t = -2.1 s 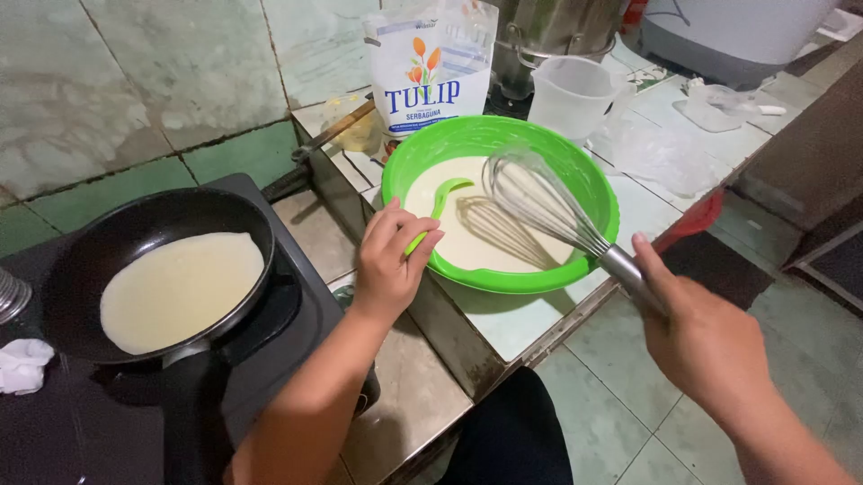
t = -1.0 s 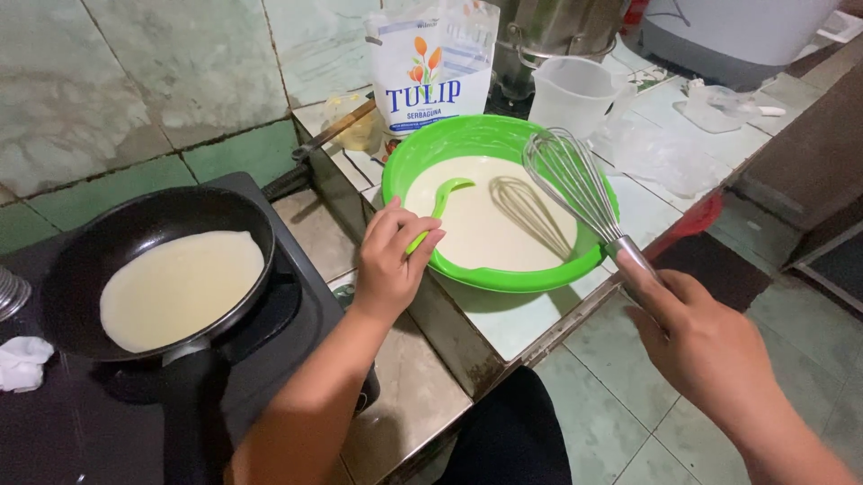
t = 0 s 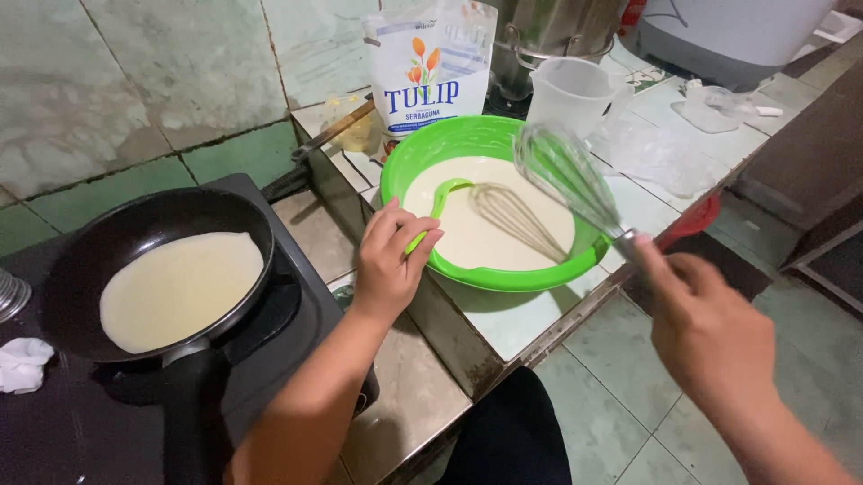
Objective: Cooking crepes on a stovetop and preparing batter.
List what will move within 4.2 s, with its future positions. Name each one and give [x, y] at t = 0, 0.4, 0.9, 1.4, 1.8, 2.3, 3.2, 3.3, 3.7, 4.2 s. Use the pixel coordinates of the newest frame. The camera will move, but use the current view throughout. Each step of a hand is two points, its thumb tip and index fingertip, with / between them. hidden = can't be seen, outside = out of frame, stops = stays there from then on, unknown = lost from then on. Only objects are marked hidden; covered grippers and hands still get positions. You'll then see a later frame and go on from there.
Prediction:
metal whisk: [604, 216] [593, 219] [617, 207] [585, 230] [683, 148] [646, 160] [627, 142] stops
green plastic ladle: [436, 210] [433, 211] [435, 211] [436, 212] [442, 213] [441, 211] [422, 208] [423, 193] [448, 187] [484, 179]
left hand: [440, 232]/[434, 222] [439, 232]/[434, 223] [440, 233]/[434, 223] [441, 235]/[435, 224] [445, 236]/[439, 225] [443, 235]/[438, 225] [423, 231]/[416, 210] [414, 232]/[408, 212] [418, 236]/[415, 217] [427, 235]/[380, 182]
right hand: [664, 293]/[638, 238] [646, 307]/[628, 240] [642, 301]/[656, 238] [620, 310]/[630, 255] [674, 199]/[691, 178] [622, 181]/[653, 174] [467, 218]/[460, 155] [402, 291]/[378, 216] [414, 242]/[409, 227] [507, 122]/[505, 128]

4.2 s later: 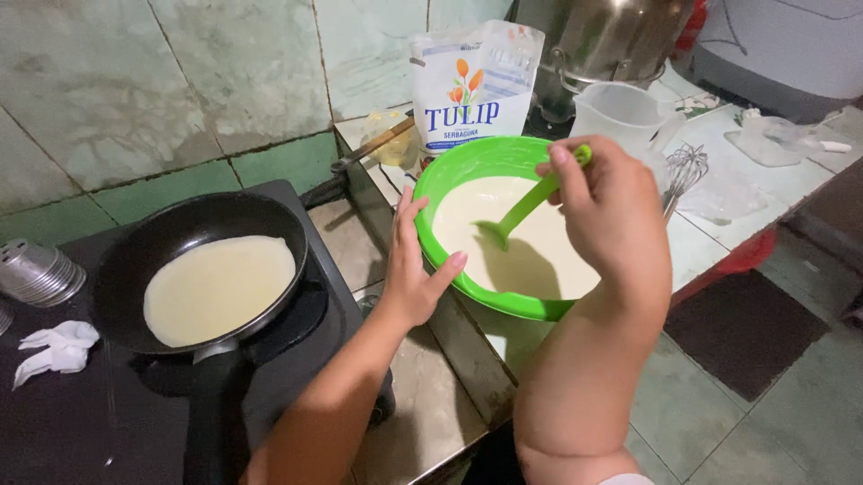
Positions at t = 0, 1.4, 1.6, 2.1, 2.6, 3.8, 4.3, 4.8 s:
green plastic ladle: [526, 205] [547, 157] [566, 174] [521, 184] [557, 163] [560, 205] [539, 172] [539, 164]
right hand: [555, 151]/[551, 156] [543, 110]/[565, 100] [546, 115]/[572, 102] [526, 142]/[536, 131] [563, 113]/[581, 99] [546, 142]/[555, 141] [538, 130]/[567, 116] [529, 137]/[561, 117]

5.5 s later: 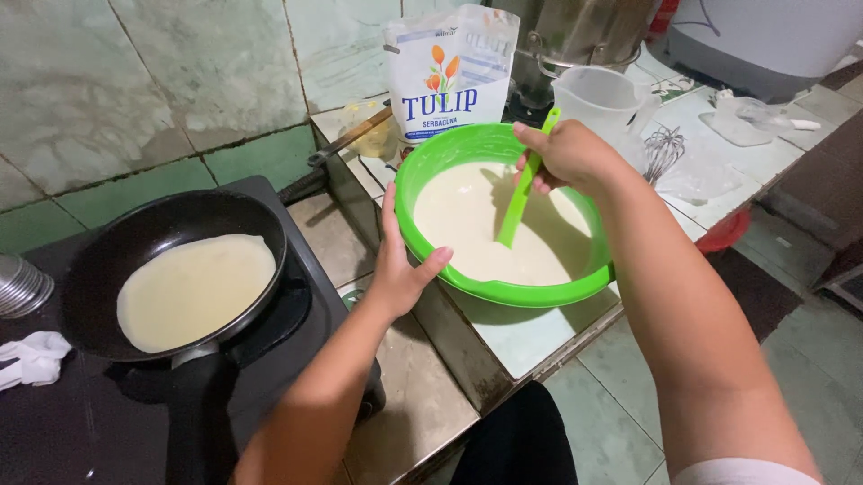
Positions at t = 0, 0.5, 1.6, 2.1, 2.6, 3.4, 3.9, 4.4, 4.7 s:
green plastic ladle: [523, 189] [541, 129] [533, 239] [527, 252] [520, 301] [509, 300] [465, 288] [474, 280] [474, 280]
black frying pan: [174, 278] [174, 278] [174, 278] [174, 278] [169, 298] stops
crumpled white tissue: [35, 358] [35, 358] [35, 358] [35, 358] [35, 358] [35, 358] [35, 358] [35, 358] [49, 334]
left hand: [449, 251]/[390, 183] [449, 251]/[390, 184] outside outside outside/[178, 474] outside outside outside outside
right hand: [517, 124]/[525, 166] [620, 44]/[591, 90] [530, 233]/[535, 214] [545, 257]/[540, 229] [522, 330]/[524, 316] [524, 341]/[523, 339] [474, 355]/[460, 330] outside [216, 449]/outside

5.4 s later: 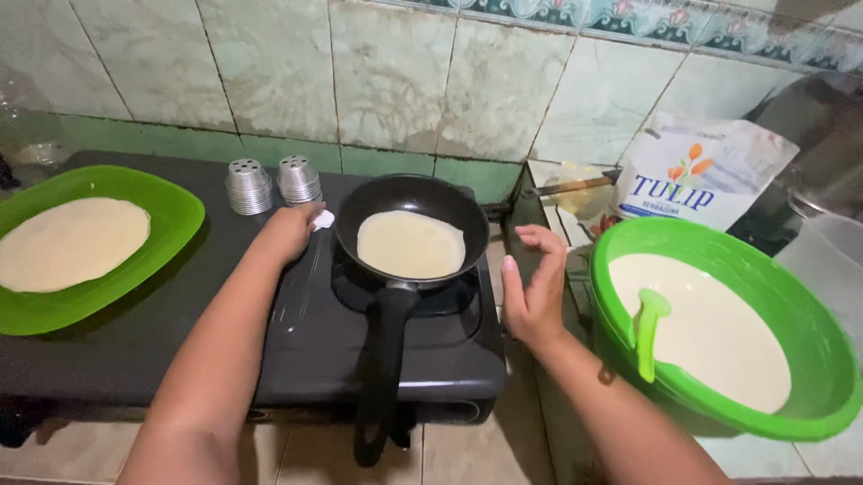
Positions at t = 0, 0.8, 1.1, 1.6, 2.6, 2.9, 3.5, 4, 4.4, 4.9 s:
crumpled white tissue: [321, 220] [311, 277] [303, 328] [266, 316] [314, 349] [352, 357] [501, 342] [404, 354] [236, 320] [272, 252]
left hand: [315, 222]/[319, 211] [289, 287]/[318, 278] [281, 346]/[312, 328] [258, 344]/[273, 316] [289, 377]/[325, 351] [378, 414]/[401, 388] [501, 369]/[508, 358] [390, 386]/[399, 361] [228, 353]/[247, 325] [253, 270]/[281, 257]
right hand: [510, 259]/[529, 237] [536, 239]/[547, 225] [526, 241]/[536, 228] [518, 247]/[530, 231] [523, 240]/[534, 228] stops

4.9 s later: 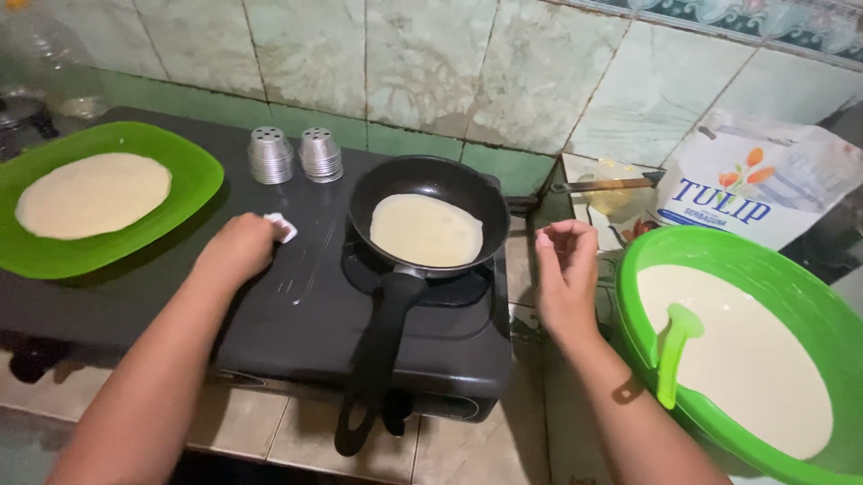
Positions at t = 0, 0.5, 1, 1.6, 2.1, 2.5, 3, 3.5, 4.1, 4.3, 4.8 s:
crumpled white tissue: [280, 226] [308, 210] [321, 252] [313, 217] [303, 245] [252, 299] [243, 220] [266, 204] [305, 247] [301, 279] [299, 297]
left hand: [262, 243]/[290, 232] [305, 218]/[315, 216] [312, 261]/[329, 257] [313, 226]/[320, 223] [291, 259]/[313, 251] [257, 322]/[261, 310] [252, 236]/[253, 239] [260, 207]/[254, 209] [303, 262]/[312, 260] [297, 295]/[306, 293] [302, 309]/[293, 303]

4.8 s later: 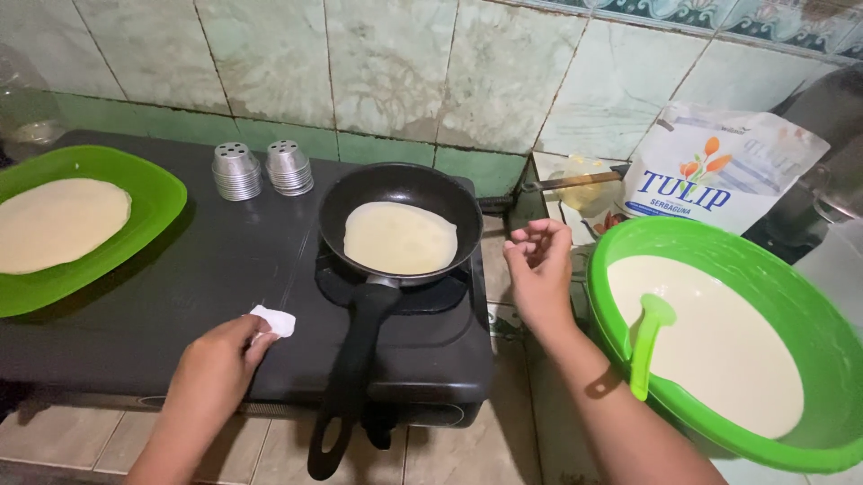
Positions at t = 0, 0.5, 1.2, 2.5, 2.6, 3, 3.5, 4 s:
black frying pan: [401, 226] [401, 226] [402, 223] outside outside outside [46, 97] [406, 212]
thin pale crepe: [401, 238] [401, 238] [401, 233] hidden hidden outside stops
left hand: [272, 336]/[262, 330] [231, 263]/[255, 276] [367, 312]/[375, 332] outside outside outside [97, 332]/[67, 347] [341, 372]/[326, 391]
right hand: [508, 245]/[532, 226] [517, 236]/[532, 226] [519, 231]/[533, 222] [514, 234]/[527, 224] [514, 234]/[526, 224] [511, 234]/[525, 224] [413, 371]/[412, 367] [596, 408]/[624, 331]

